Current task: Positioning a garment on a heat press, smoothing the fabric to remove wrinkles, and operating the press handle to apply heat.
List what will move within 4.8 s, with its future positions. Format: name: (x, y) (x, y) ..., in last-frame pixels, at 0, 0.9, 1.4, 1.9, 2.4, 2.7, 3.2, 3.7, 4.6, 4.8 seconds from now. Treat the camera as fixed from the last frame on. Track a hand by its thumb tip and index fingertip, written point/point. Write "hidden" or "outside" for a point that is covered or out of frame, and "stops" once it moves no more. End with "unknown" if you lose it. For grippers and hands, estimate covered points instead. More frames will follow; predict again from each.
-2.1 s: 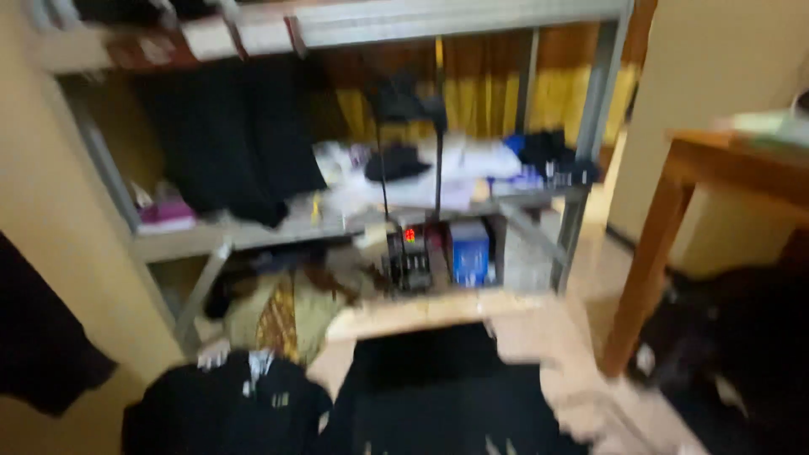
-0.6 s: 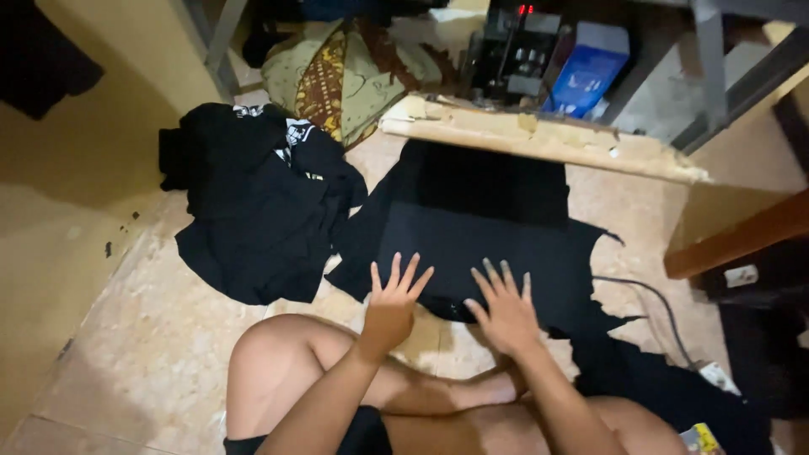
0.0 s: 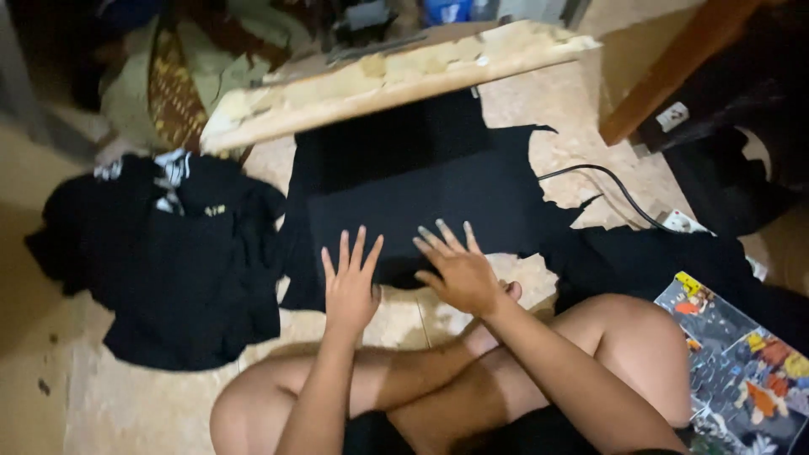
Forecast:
black fabric piece with ragged edges: (404, 202) (416, 201) (426, 191) (428, 189) (424, 194) (412, 201) stops
left hand: (374, 286)/(382, 236) (384, 278)/(389, 245) (382, 277)/(388, 244) (372, 283)/(385, 242) (355, 292)/(380, 246) (354, 297)/(381, 246) (348, 301)/(382, 244) (379, 285)/(381, 246) (387, 286)/(377, 247) (387, 285)/(377, 246)
right hand: (417, 272)/(419, 237) (428, 249)/(441, 213) (420, 247)/(416, 222) (414, 260)/(405, 236) (430, 249)/(432, 222) (444, 210)/(448, 188) (460, 195)/(477, 169) (466, 196)/(476, 177) (424, 213)/(435, 187) (423, 216)/(435, 190)

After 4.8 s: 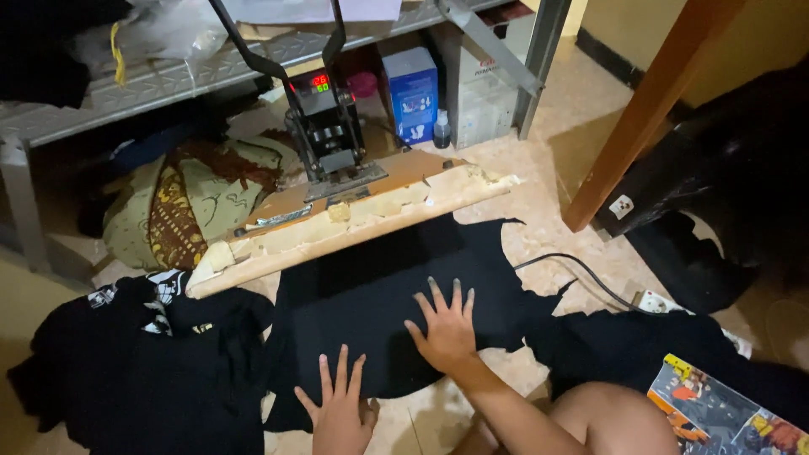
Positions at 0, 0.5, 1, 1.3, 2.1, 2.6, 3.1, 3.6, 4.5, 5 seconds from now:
left hand: (375, 399)/(364, 357) (379, 396)/(365, 356) (379, 400)/(366, 355) (375, 400)/(365, 355) (372, 399)/(365, 356) (375, 399)/(367, 355) (328, 370)/(293, 348) (312, 367)/(283, 359) (360, 373)/(345, 341) (370, 373)/(356, 344)
right hand: (406, 322)/(416, 294) (407, 324)/(414, 293) (389, 356)/(388, 325) (419, 316)/(425, 292) (466, 293)/(481, 269) (422, 322)/(426, 297) (460, 299)/(474, 274) (446, 314)/(455, 288) (378, 384)/(381, 338) (454, 307)/(480, 279)

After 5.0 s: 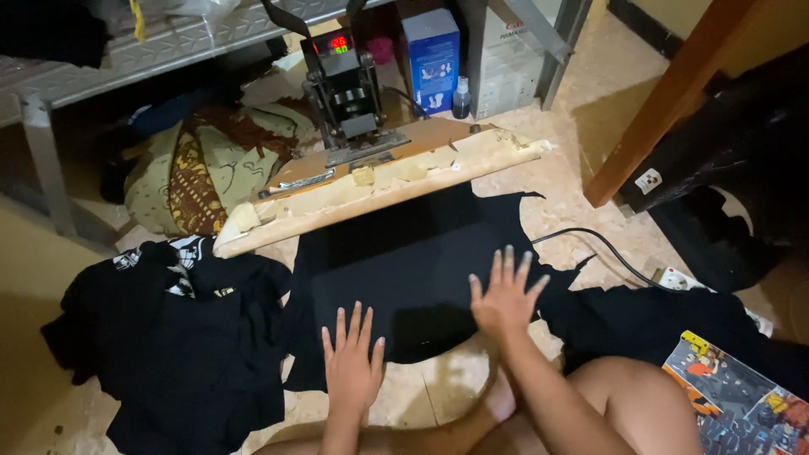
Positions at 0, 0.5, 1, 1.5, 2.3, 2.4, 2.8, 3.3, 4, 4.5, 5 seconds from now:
black fabric piece with ragged edges: (412, 270) (412, 269) (411, 265) (409, 270) (412, 268) (414, 266) (429, 263) (443, 257) (446, 255) (435, 264) (434, 263)
left hand: (383, 338)/(370, 310) (383, 338)/(370, 309) (383, 338)/(371, 309) (384, 336)/(371, 308) (383, 337)/(372, 308) (385, 337)/(373, 308) (389, 336)/(376, 308) (509, 310)/(492, 276) (509, 262)/(502, 236) (515, 282)/(501, 254) (514, 283)/(502, 255)
right hand: (468, 278)/(495, 251) (429, 302)/(438, 273) (396, 336)/(393, 308) (441, 290)/(453, 263) (410, 321)/(417, 290) (414, 320)/(421, 290) (497, 288)/(511, 258) (505, 276)/(504, 268) (515, 276)/(516, 276) (525, 268)/(521, 272) (512, 262)/(506, 268)

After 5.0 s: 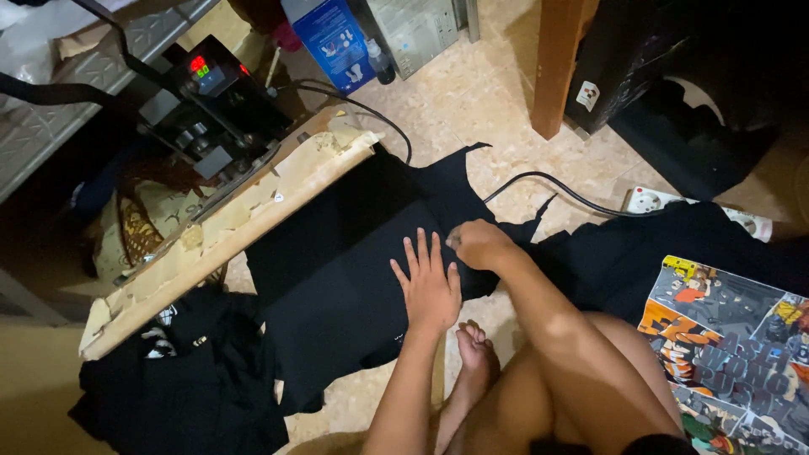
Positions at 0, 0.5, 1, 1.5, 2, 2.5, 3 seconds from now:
black fabric piece with ragged edges: (367, 265) (365, 265) (369, 266) (369, 275) (362, 276) (348, 282) (336, 292)
left hand: (452, 263)/(435, 235) (441, 255)/(435, 237) (442, 257)/(437, 253) (433, 298)/(423, 265) (289, 359)/(273, 339) (281, 373)/(272, 337) (276, 366)/(262, 336)
right hand: (450, 237)/(452, 242) (449, 233)/(454, 233) (442, 231)/(451, 236) (443, 230)/(453, 235) (382, 301)/(384, 295) (415, 285)/(406, 273) (390, 322)/(385, 308)

